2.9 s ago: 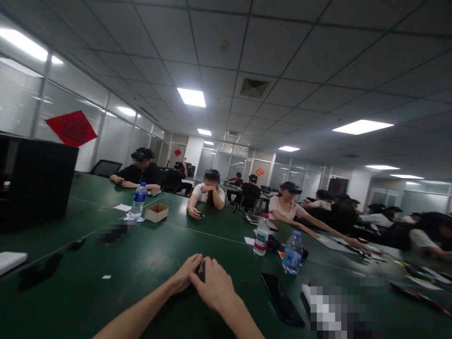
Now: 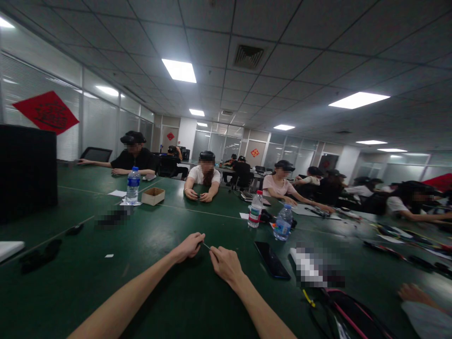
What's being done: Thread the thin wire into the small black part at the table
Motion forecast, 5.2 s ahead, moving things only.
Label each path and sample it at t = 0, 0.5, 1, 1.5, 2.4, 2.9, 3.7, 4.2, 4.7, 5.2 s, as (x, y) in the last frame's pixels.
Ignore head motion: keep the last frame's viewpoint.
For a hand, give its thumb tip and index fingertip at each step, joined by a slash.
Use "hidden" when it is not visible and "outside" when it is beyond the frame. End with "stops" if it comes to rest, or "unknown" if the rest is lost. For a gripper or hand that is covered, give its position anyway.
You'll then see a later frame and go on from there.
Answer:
right hand: (212, 252)/(211, 253) (205, 257)/(205, 258) (209, 251)/(209, 254) (210, 251)/(209, 251) (209, 250)/(209, 251) (206, 256)/(205, 254) (208, 253)/(206, 249) (207, 254)/(206, 249) (206, 254)/(203, 246) (208, 253)/(207, 250)

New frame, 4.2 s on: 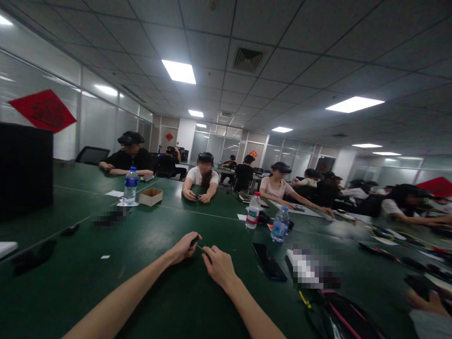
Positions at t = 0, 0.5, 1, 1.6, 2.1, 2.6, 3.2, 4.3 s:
small black part: (194, 241) (194, 243) (195, 242) (195, 241) (192, 242) (184, 235) stops
thin screwdriver with dark green handle: (204, 251) (201, 251) (203, 248) (203, 250) (207, 247) (203, 248) (204, 248) (196, 256)
left hand: (197, 234)/(200, 239) (198, 234)/(200, 239) (200, 234)/(200, 238) (200, 234)/(200, 237) (198, 233)/(198, 236) (187, 227)/(192, 230) (182, 227)/(188, 227) (186, 227)/(191, 228)
right hand: (204, 255)/(203, 250) (203, 255)/(200, 247) (205, 254)/(204, 251) (205, 255)/(204, 252) (209, 250)/(209, 252) (205, 251)/(204, 253) (206, 250)/(206, 253) (199, 258)/(200, 260)

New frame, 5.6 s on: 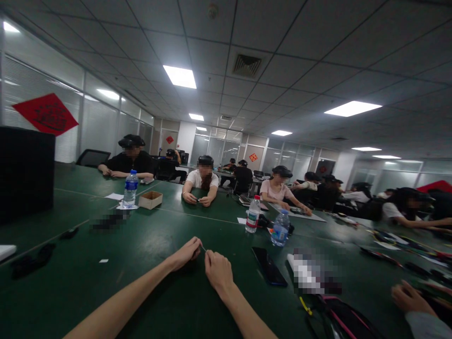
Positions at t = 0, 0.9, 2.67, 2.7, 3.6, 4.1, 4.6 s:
small black part: (198, 248) (189, 244) (192, 238) (192, 238) (191, 240) (190, 240) (194, 239)
thin screwdriver with dark green handle: (206, 251) (199, 253) (200, 255) (200, 255) (211, 247) (220, 245) (217, 249)
right hand: (207, 255)/(206, 258) (202, 257)/(199, 253) (201, 260)/(200, 255) (201, 260)/(200, 256) (211, 253)/(211, 255) (222, 248)/(221, 250) (217, 250)/(217, 252)

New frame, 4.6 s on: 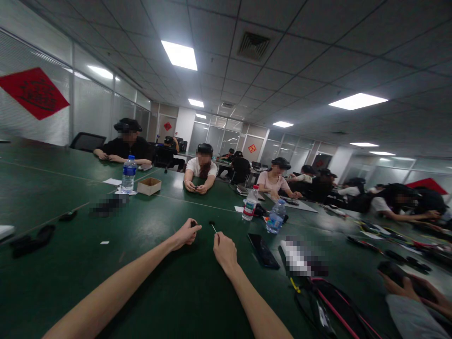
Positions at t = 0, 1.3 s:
small black part: (194, 224) (210, 224)
left hand: (201, 224)/(197, 225) (212, 229)/(212, 226)

